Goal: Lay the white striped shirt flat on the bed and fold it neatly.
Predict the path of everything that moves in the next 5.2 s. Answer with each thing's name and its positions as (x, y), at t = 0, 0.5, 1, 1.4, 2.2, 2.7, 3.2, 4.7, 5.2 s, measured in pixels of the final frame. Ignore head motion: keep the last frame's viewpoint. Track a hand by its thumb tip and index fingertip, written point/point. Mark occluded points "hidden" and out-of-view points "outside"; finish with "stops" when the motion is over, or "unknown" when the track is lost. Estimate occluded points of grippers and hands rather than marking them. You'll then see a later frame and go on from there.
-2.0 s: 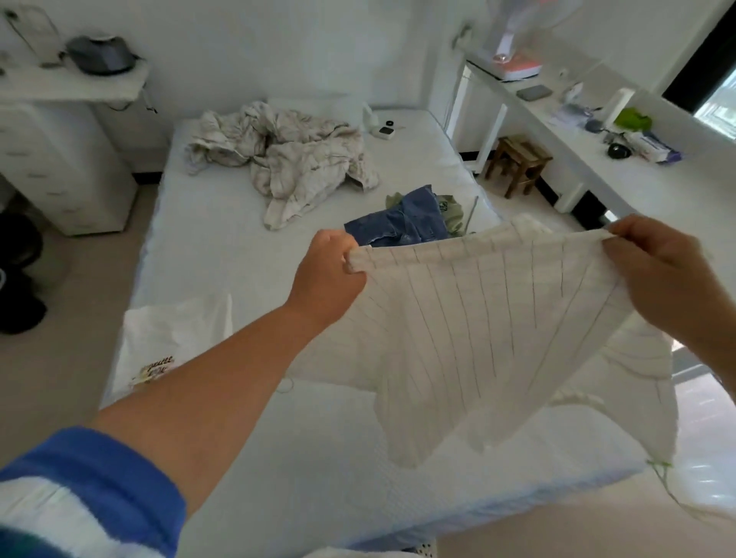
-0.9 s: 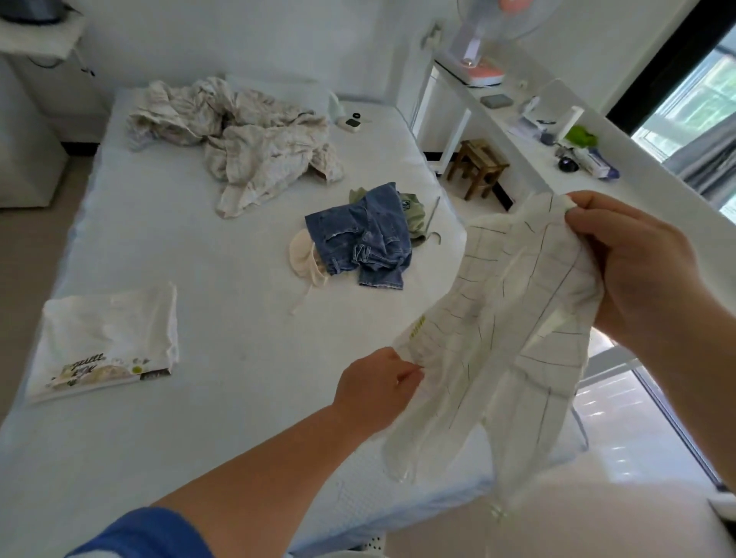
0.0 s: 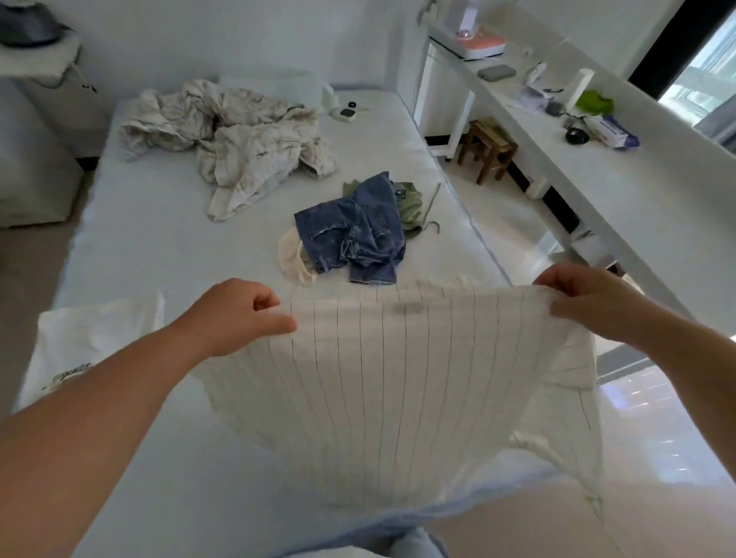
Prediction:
white striped shirt: (408, 385) (525, 381) (394, 387) (284, 399) (247, 395) (265, 415) (278, 431) (289, 418) (312, 394)
left hand: (297, 319)/(275, 317) (451, 356)/(446, 361) (305, 425)/(295, 443) (168, 441)/(171, 463) (162, 490)/(165, 499) (168, 529)/(163, 543) (174, 554)/(165, 551) (277, 389)/(272, 383) (318, 317)/(323, 309)
right hand: (542, 308)/(528, 300) (619, 260)/(599, 261) (380, 272)/(374, 271) (246, 303)/(244, 303) (224, 422)/(220, 396) (305, 500)/(309, 475) (339, 529)/(349, 534) (373, 392)/(386, 387) (382, 351)/(379, 354)

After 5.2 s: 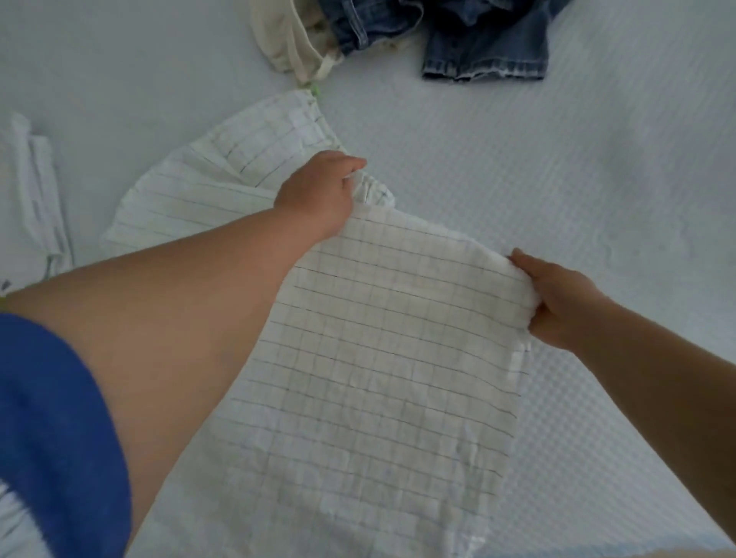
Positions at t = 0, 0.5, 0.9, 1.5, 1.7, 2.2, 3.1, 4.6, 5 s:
white striped shirt: (339, 351) (321, 331) (334, 305) (332, 309) (325, 315) (334, 329) (314, 343) (282, 426) (294, 420)
left hand: (348, 178)/(361, 154) (328, 144)/(317, 149) (353, 110)/(337, 99) (286, 171)/(272, 128) (313, 234)/(313, 199) (340, 255)/(326, 206) (299, 398)/(295, 354) (135, 480)/(136, 477) unknown
right hand: (499, 259)/(492, 266) (526, 252)/(538, 219) (505, 181)/(521, 161) (538, 214)/(535, 208) (516, 257)/(513, 255) (510, 295)/(501, 288) (483, 437)/(466, 425) outside/(465, 539) outside

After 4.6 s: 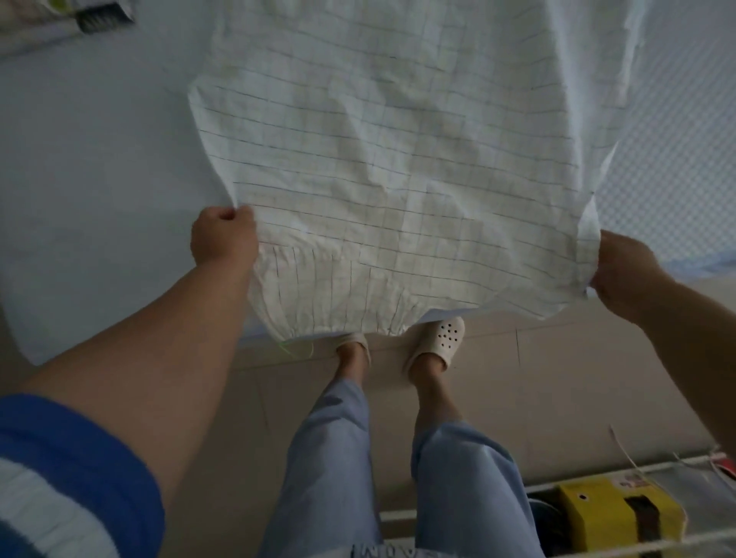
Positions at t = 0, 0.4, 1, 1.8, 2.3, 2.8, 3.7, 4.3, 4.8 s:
white striped shirt: (403, 132) (400, 151) (404, 167) (406, 192) (424, 162) (412, 96) (324, 74) (358, 47) (354, 40)
right hand: (568, 263)/(557, 251) (574, 272)/(574, 266) (542, 302)/(541, 298) (542, 356)/(535, 352) (546, 314)/(560, 304) (413, 89)/(414, 79) outside outside outside

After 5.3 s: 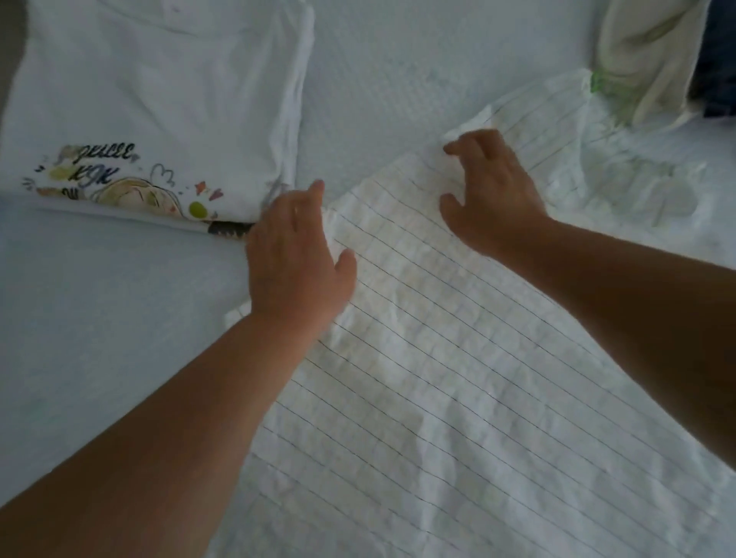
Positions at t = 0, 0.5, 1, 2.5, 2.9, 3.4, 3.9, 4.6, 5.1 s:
white striped shirt: (483, 357) (497, 346) (531, 337) (488, 439) (497, 469) (479, 463) (482, 466) (515, 469) (527, 474)
left hand: (347, 247)/(315, 183) (402, 252)/(401, 213) (532, 132)/(510, 123) (435, 286)/(429, 288) (379, 346)/(373, 336) (559, 372)/(556, 314) (553, 355)/(555, 295) (543, 348)/(543, 291) (569, 369)/(557, 300)
right hand: (448, 189)/(449, 139) (608, 208)/(646, 170) (685, 212)/(694, 193) (710, 425)/(687, 417) (673, 535)/(680, 531) outside/(717, 476) outside/(735, 452) outside outside

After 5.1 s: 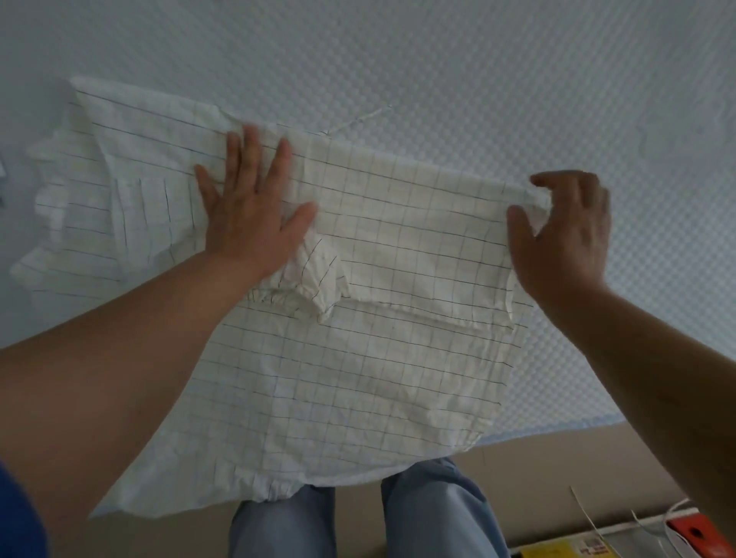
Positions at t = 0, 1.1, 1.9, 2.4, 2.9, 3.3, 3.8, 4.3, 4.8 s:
white striped shirt: (299, 311) (269, 324) (293, 360) (262, 379) (218, 362) (270, 259) (300, 251) (291, 234) (292, 243)
left hand: (316, 203)/(286, 139) (125, 301)/(108, 256) (122, 463)/(120, 454) (110, 510)/(129, 504) outside/(22, 419) (61, 169)/(98, 157) (209, 212)/(190, 169) (214, 340)/(207, 296) (157, 324)/(158, 303)
right hand: (514, 207)/(529, 178) (316, 364)/(336, 306) (354, 485)/(353, 489) (342, 522)/(345, 517) (390, 500)/(403, 492) (435, 212)/(437, 224) (367, 210)/(390, 180) (402, 358)/(418, 312) (448, 360)/(489, 337)

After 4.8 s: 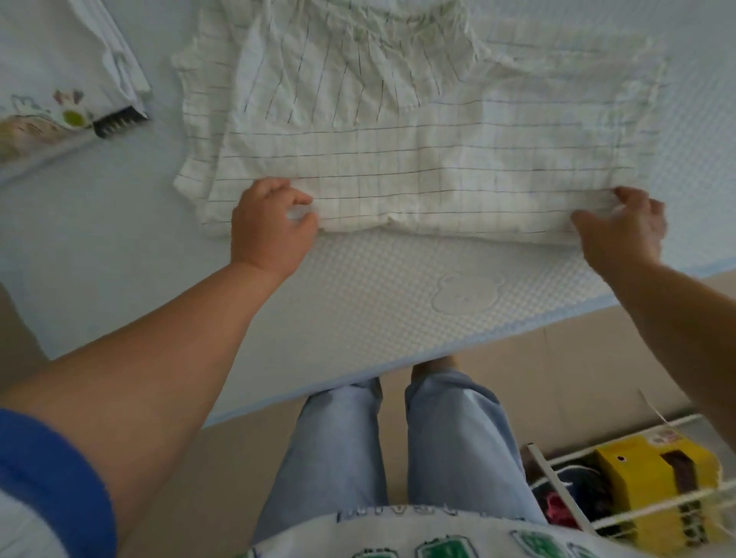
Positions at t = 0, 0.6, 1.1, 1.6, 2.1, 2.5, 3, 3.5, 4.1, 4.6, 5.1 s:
white striped shirt: (414, 127) (419, 129) (416, 133) (414, 132) (412, 133) (409, 133) (415, 147) (417, 149) (413, 149) (409, 151) (388, 152)
left hand: (311, 209)/(305, 194) (299, 201)/(230, 141) (263, 170)/(249, 170) (275, 174)/(257, 161) (266, 167)/(251, 153) (266, 177)/(254, 170) (264, 184)/(249, 180) (410, 160)/(395, 99) (437, 199)/(431, 140) (321, 105)/(301, 54) (287, 62)/(280, 75)
right hand: (576, 213)/(611, 190) (587, 197)/(623, 194) (601, 218)/(604, 216) (611, 136)/(637, 125) (631, 140)/(625, 151) (603, 177)/(600, 185) (591, 223)/(590, 232) (506, 162)/(529, 111) (527, 195)/(555, 145) (400, 129)/(402, 74) (294, 46)/outside

